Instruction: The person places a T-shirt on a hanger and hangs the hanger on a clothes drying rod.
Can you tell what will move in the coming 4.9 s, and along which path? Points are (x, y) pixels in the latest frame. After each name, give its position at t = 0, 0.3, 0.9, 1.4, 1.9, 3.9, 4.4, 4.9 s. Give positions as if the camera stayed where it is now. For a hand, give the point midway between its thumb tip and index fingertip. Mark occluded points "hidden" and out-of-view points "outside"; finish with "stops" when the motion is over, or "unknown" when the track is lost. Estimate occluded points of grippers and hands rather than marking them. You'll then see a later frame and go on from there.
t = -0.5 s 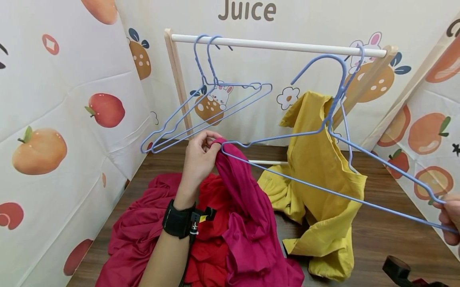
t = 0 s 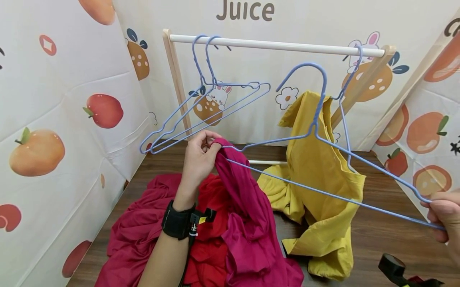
blue wire hanger: hidden hidden (288, 136) (280, 139) (267, 147) (256, 143) (256, 142) (259, 145)
left hand: (220, 140) (225, 141) (234, 145) (237, 147) (245, 151) (244, 156) (243, 154) (246, 158)

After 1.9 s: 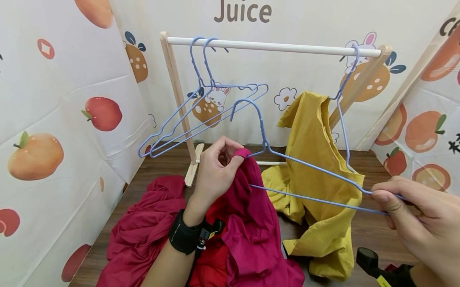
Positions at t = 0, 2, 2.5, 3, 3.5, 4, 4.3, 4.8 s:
blue wire hanger: (266, 147) (255, 144) (254, 143) (257, 146) (261, 148) (266, 151) (259, 144) (252, 142)
left hand: (244, 152) (242, 157) (242, 156) (245, 159) (248, 160) (251, 161) (246, 157) (239, 154)
right hand: (378, 196) (400, 209) (355, 207) (261, 207) (256, 204) (258, 209) (249, 199) (258, 207)

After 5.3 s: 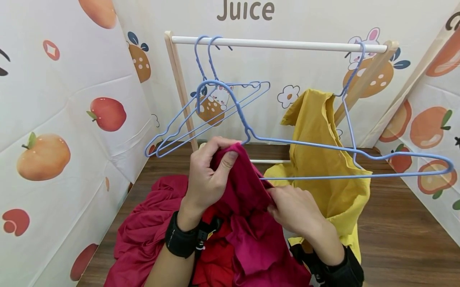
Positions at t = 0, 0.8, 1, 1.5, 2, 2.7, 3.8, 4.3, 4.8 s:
magenta T-shirt: (253, 223) (254, 219) (255, 219) (260, 215) (260, 214) (262, 214) (268, 209) (267, 209) (271, 212)
blue wire hanger: (249, 133) (229, 122) (226, 120) (221, 119) (221, 120) (216, 121) (219, 128) (220, 129) (231, 139)
left hand: (239, 148) (222, 139) (218, 138) (214, 136) (212, 136) (208, 133) (210, 137) (211, 139) (216, 144)
right hand: (276, 209) (276, 202) (281, 198) (296, 194) (309, 193) (321, 197) (357, 186) (349, 188) (353, 187)

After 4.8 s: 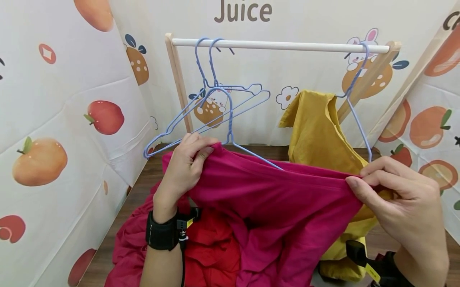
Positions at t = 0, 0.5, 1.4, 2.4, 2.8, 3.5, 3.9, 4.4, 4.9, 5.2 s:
magenta T-shirt: (272, 215) (273, 215) (271, 228) (270, 230) (271, 230) (277, 228) (280, 223) (283, 225) (289, 227) (292, 224)
blue wire hanger: (231, 141) (236, 144) (243, 152) (238, 144) (245, 144) (264, 136) (276, 133) (278, 137) (274, 129) (279, 125)
left hand: (215, 146) (220, 150) (226, 157) (222, 151) (227, 152) (216, 146) (209, 148) (207, 148) (209, 147) (212, 144)
right hand: (355, 188) (358, 183) (322, 193) (309, 192) (309, 197) (332, 194) (348, 195) (350, 208) (371, 208) (382, 203)

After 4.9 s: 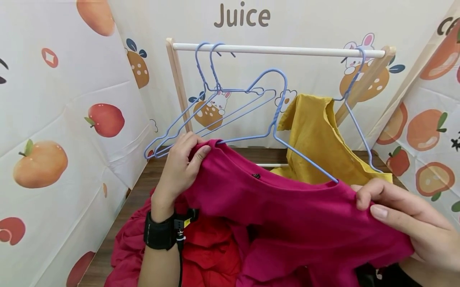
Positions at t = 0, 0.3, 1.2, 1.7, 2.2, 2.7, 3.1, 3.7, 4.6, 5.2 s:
magenta T-shirt: (287, 227) (291, 225) (310, 198) (321, 183) (317, 195) (318, 195) (322, 195) stops
blue wire hanger: (272, 132) (277, 128) (314, 100) (340, 80) (326, 97) stops
left hand: (209, 149) (211, 146) (213, 144) (213, 145) (214, 149) (214, 153) (199, 157) (151, 164) (146, 158) (148, 147)
right hand: (369, 208) (379, 203) unknown

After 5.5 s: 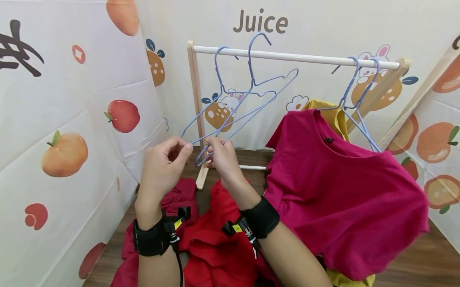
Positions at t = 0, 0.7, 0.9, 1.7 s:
blue wire hanger: (254, 84) (290, 108) (286, 104) (332, 87)
left hand: (191, 151) (218, 178) (224, 183) (221, 241)
right hand: (209, 144) (254, 169) (264, 169) (317, 174)

